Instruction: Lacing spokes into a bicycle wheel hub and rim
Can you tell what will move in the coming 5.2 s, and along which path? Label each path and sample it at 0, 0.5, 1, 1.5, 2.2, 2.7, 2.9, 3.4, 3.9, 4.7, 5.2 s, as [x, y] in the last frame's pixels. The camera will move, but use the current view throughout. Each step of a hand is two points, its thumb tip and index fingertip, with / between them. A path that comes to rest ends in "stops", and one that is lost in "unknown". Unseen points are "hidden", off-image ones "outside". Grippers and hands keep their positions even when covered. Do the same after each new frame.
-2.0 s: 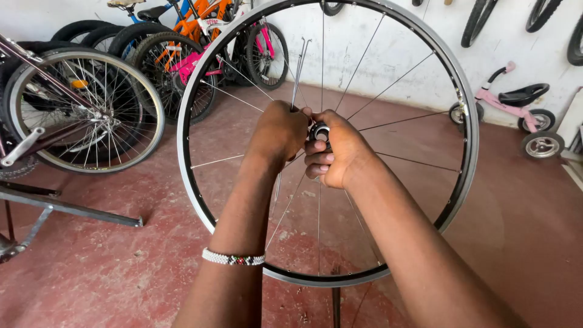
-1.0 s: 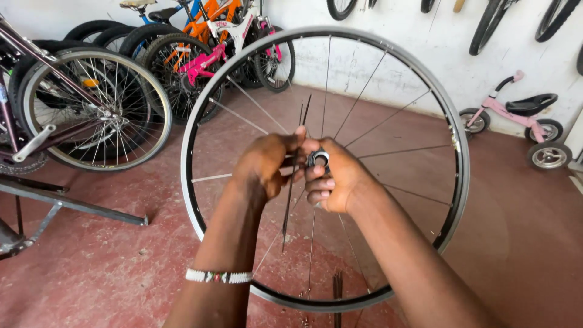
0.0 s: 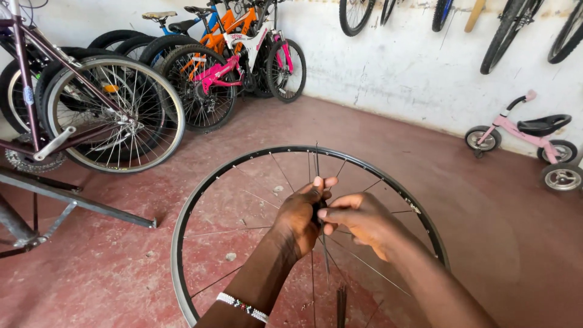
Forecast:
bicycle wheel with black hub: [312, 235] [307, 223] [306, 233] [312, 228] [311, 217] [313, 217] [318, 232] [319, 228] [344, 186] [368, 171] [370, 174]
small bunch of loose spokes: [322, 208] [330, 204] [332, 210] [406, 172] [370, 233] [370, 242] [375, 251] [381, 241] [373, 234] [377, 247] [383, 253]
left hand: [315, 178]/[330, 180] [309, 179]/[327, 185] [332, 197]/[341, 204] [347, 207]/[335, 205] [331, 225]/[332, 210] [326, 219]/[331, 206] [324, 218]/[326, 205] [327, 220]/[330, 205] [330, 211]/[335, 181] [247, 155]/[218, 141] [237, 156]/[239, 172]
right hand: [321, 214]/[323, 220] [334, 211]/[330, 214] [330, 188]/[335, 200] [408, 151]/[391, 169] [347, 200]/[346, 212] [338, 220]/[339, 233] [338, 228]/[340, 242] [361, 199]/[355, 218] [349, 176]/[347, 210] [354, 197]/[360, 201] [357, 202]/[350, 206]

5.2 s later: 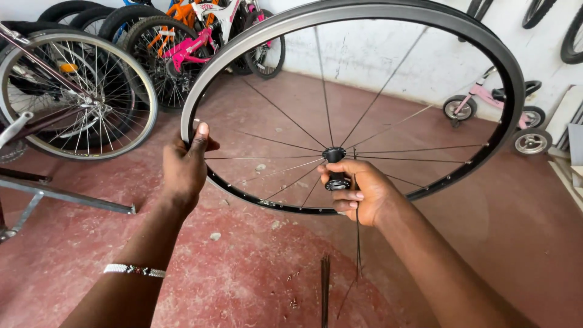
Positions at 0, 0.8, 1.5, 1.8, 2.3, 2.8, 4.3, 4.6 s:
bicycle wheel with black hub: [343, 137] [329, 144] [325, 146] [309, 141] [309, 154] [320, 133] [342, 126] [344, 123]
small bunch of loose spokes: [357, 213] [366, 221] [422, 218] [413, 193] [371, 211] [353, 190] [356, 202] [357, 202]
left hand: [204, 124]/[209, 142] [203, 106]/[200, 125] [218, 99]/[200, 112] [225, 101]/[203, 114] [243, 109]/[219, 122] [238, 115]/[221, 84] [255, 117]/[237, 132] [245, 117]/[231, 137]
right hand: [331, 165]/[324, 171] [345, 176]/[336, 185] [369, 215]/[371, 228] [368, 172]/[368, 185] [315, 188]/[333, 184] [329, 162]/[334, 172] [361, 148]/[344, 161] [362, 148]/[344, 160]

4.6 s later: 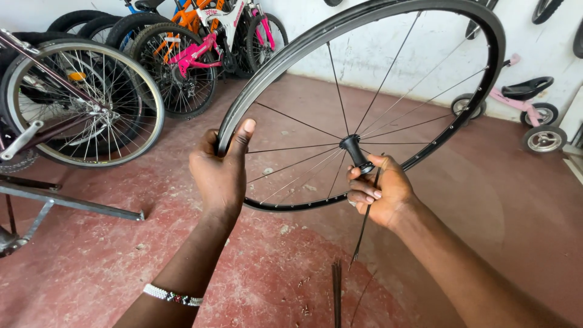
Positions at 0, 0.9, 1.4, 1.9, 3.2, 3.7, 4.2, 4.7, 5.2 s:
bicycle wheel with black hub: [353, 129] [348, 133] [357, 121] [360, 125] [362, 123] [362, 120] [355, 128] [341, 161] [343, 150]
small bunch of loose spokes: [368, 210] [373, 209] [371, 203] [371, 203] [373, 205] [372, 204] [368, 204] [367, 223] [367, 217]
left hand: [253, 126]/[239, 146] [244, 125]/[234, 153] [246, 131]/[233, 149] [257, 158]/[243, 157] [240, 169]/[241, 158] [243, 179]/[243, 167] [245, 194]/[245, 196] [225, 152]/[226, 156] [228, 150]/[226, 174]
right hand: [372, 154]/[353, 166] [369, 154]/[350, 168] [377, 148]/[357, 161] [382, 149]/[361, 159] [380, 150]/[359, 159] [381, 147]/[360, 157] [372, 146]/[353, 161] [362, 164]/[347, 184] [359, 163]/[342, 183]

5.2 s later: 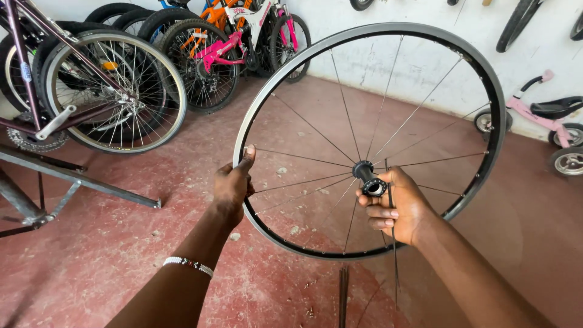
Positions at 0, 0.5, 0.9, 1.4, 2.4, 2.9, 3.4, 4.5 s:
bicycle wheel with black hub: [365, 159] [352, 160] [340, 166] [331, 184] [323, 182] [322, 183] [327, 189] [350, 195]
small bunch of loose spokes: [393, 228] [381, 229] [380, 234] [324, 301] [314, 321] stops
left hand: [252, 150]/[248, 173] [251, 157]/[245, 169] [249, 163]/[244, 169] [248, 167]/[245, 184] [243, 181]/[240, 184] [242, 181]/[239, 186] [241, 169]/[241, 186] [247, 159]/[249, 168]
right hand: [380, 173]/[361, 192] [378, 171]/[362, 191] [399, 199]/[379, 205] [345, 280]/[340, 282] [338, 315]/[346, 322] [329, 306]/[332, 307] [357, 242]/[346, 242] [361, 208]/[353, 224]

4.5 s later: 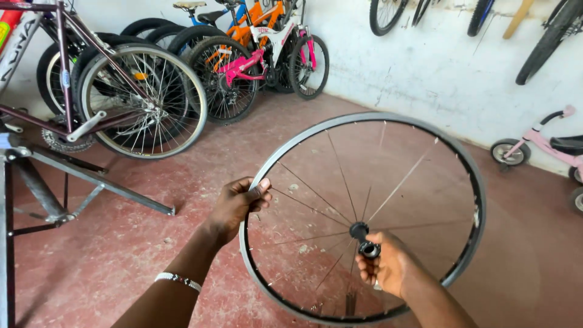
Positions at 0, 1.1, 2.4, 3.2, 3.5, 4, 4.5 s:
bicycle wheel with black hub: [362, 224] [313, 308] [307, 306] [310, 297] [311, 264] [313, 256] [315, 256]
left hand: [267, 183]/[268, 191] [302, 198]/[306, 194] [287, 215]/[290, 209] [295, 209]/[300, 203] [295, 200]/[300, 190] stops
right hand: [371, 236]/[362, 251] [314, 319]/outside [342, 228]/[340, 225] [360, 222]/[351, 223] [358, 206]/[356, 204] [356, 205]/[356, 200] [355, 204]/[353, 205]

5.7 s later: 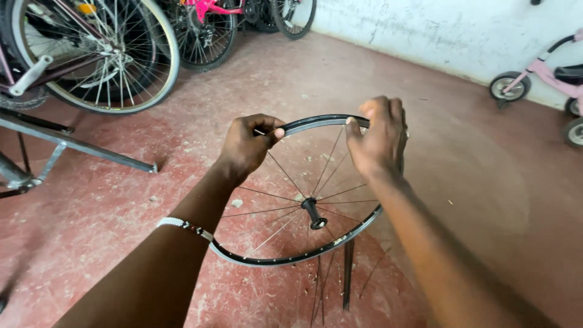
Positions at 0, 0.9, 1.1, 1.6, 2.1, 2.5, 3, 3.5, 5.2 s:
bicycle wheel with black hub: [308, 197] [303, 202] [305, 200] [305, 203] [299, 207] [300, 206] [298, 205] [296, 203] [383, 187]
left hand: [284, 136]/[284, 127] [341, 142]/[333, 144] [336, 152]/[331, 157] [329, 146]/[324, 144] [326, 146]/[322, 144] [322, 147]/[321, 142] [320, 148]/[323, 143] [270, 142]/[265, 134] [341, 108]/[323, 135]
right hand: [351, 124]/[361, 113] [353, 149]/[345, 131] [355, 147]/[346, 131] [351, 146]/[347, 128] [345, 145]/[341, 129] [346, 145]/[341, 129] [344, 143]/[337, 129] [347, 146]/[342, 134] outside

